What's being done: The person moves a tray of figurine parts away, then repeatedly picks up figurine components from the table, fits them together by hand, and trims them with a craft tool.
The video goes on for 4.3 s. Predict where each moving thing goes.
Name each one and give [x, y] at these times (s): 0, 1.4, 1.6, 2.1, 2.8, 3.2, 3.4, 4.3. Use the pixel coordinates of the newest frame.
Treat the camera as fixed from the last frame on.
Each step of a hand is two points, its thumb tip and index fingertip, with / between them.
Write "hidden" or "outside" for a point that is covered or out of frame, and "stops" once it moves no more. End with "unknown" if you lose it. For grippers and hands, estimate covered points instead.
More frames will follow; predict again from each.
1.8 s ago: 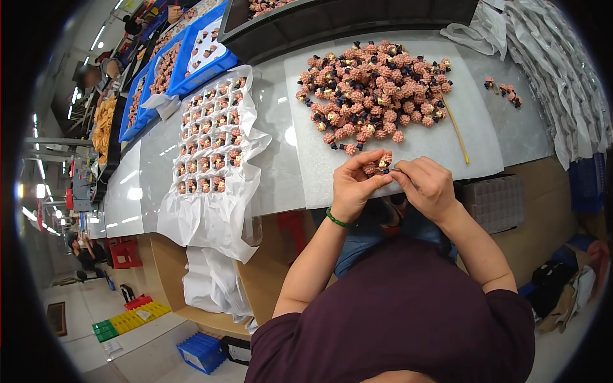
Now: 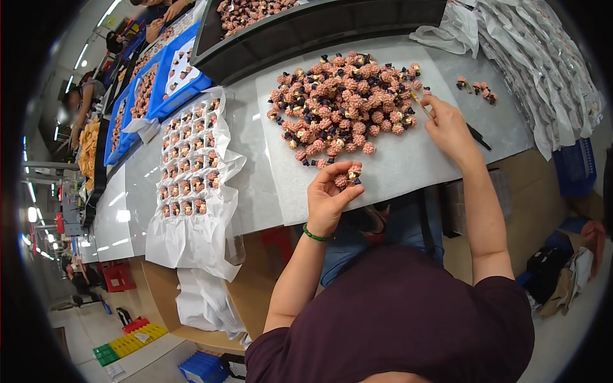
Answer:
pink-haired figurine: hidden [354, 172] [354, 174] [356, 173] [358, 174] [355, 173] [361, 173] [213, 210]
thin yellow stick tool: [421, 106] [440, 153] [445, 147] stops
black craft knife: [475, 135] [475, 135] [475, 135] [451, 111] [456, 129] stops
right hand: [433, 117]/[426, 101] [436, 130]/[430, 122] [451, 126]/[444, 115] [454, 114]/[454, 105] [366, 183]/[369, 165] [364, 180]/[370, 157] [369, 177]/[370, 153] [371, 168]/[365, 157]

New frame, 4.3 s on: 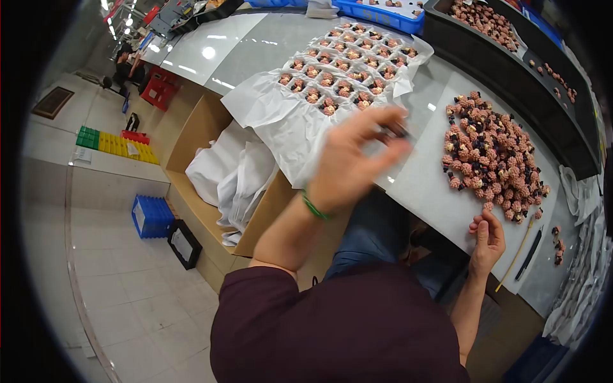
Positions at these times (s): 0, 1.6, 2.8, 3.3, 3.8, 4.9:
pink-haired figurine: hidden hidden [487, 209] [463, 217] [460, 219] [455, 214]
left hand: [407, 151]/[404, 120] [290, 97]/[271, 98] [458, 200]/[467, 195] [462, 206]/[466, 208] [461, 210]/[462, 208] [452, 209]/[456, 201]
right hand: [483, 222]/[485, 211] [480, 223]/[482, 213] [492, 213]/[492, 202] [464, 230]/[471, 217] [457, 232]/[471, 219] [472, 229]/[479, 223]

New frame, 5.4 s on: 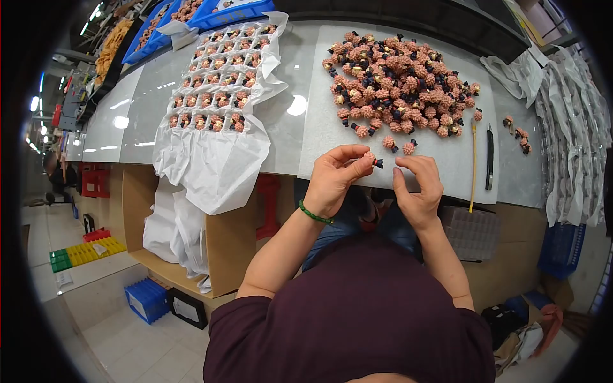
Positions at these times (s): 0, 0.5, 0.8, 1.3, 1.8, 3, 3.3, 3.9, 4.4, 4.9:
black craft knife: [489, 157] [489, 157] [489, 157] [495, 145] [468, 149] [427, 168] [453, 159] [495, 163] stops
small red sanding pad: hidden hidden hidden hidden hidden hidden hidden hidden [504, 127] [385, 153]

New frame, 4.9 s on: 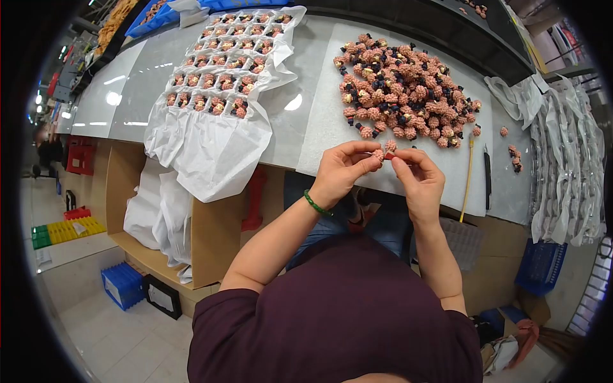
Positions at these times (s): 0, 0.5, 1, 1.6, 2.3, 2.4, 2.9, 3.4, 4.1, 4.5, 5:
small red sanding pad: [390, 156] [400, 160] [406, 160] [395, 161] [391, 157] [390, 155] [388, 158] [388, 161] [388, 152] [387, 155] [388, 159]
right hand: [398, 160]/[398, 154] [406, 162]/[398, 143] [412, 160]/[402, 144] [401, 161]/[398, 149] [397, 161]/[396, 148] [396, 159]/[396, 145] [392, 161]/[395, 145] stops

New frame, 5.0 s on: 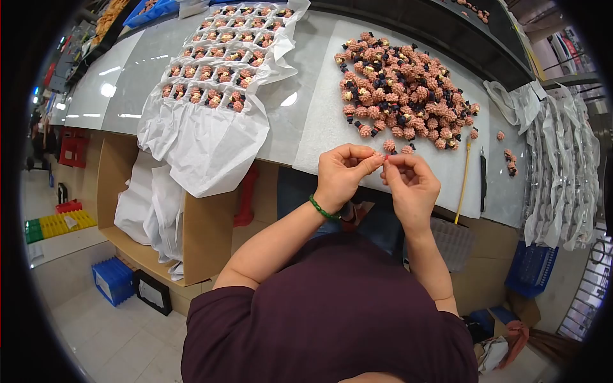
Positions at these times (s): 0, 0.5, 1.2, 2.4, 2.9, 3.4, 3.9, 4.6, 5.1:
small red sanding pad: [387, 159] [400, 159] [387, 158] [407, 153] [393, 160] [390, 162] stops
right hand: [390, 159]/[392, 153] [406, 163]/[411, 158] [391, 162]/[394, 156] [411, 159]/[417, 146] [398, 160]/[406, 139] [396, 161]/[405, 144] [396, 158]/[406, 146] [393, 160]/[400, 149] [388, 167]/[394, 159]

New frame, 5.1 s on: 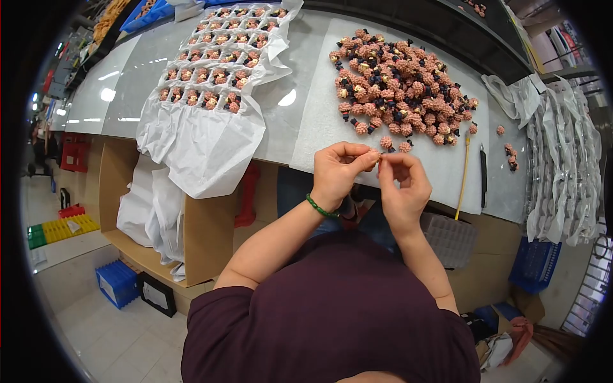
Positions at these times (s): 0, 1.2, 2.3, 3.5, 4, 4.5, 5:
pink-haired figurine: [375, 155] [381, 153] [409, 160] [399, 178] [396, 164] [405, 161] [380, 155]
pink-haired figurine: [473, 128] [473, 128] [475, 130] [408, 168] [406, 168] [405, 178] [396, 163]
small red sanding pad: [381, 160] [448, 182] hidden [498, 166] stops
left hand: [374, 152]/[371, 148] [378, 156]/[378, 146] [403, 156]/[408, 147] [410, 162]/[415, 151] [408, 172]/[412, 149] [404, 167]/[408, 146] [381, 169]/[382, 137]
right hand: [384, 164]/[391, 156] [451, 182]/[459, 163] [486, 134]/[487, 120] [417, 180]/[430, 159] [417, 181]/[437, 157] [419, 177]/[423, 161] [404, 161]/[401, 152]

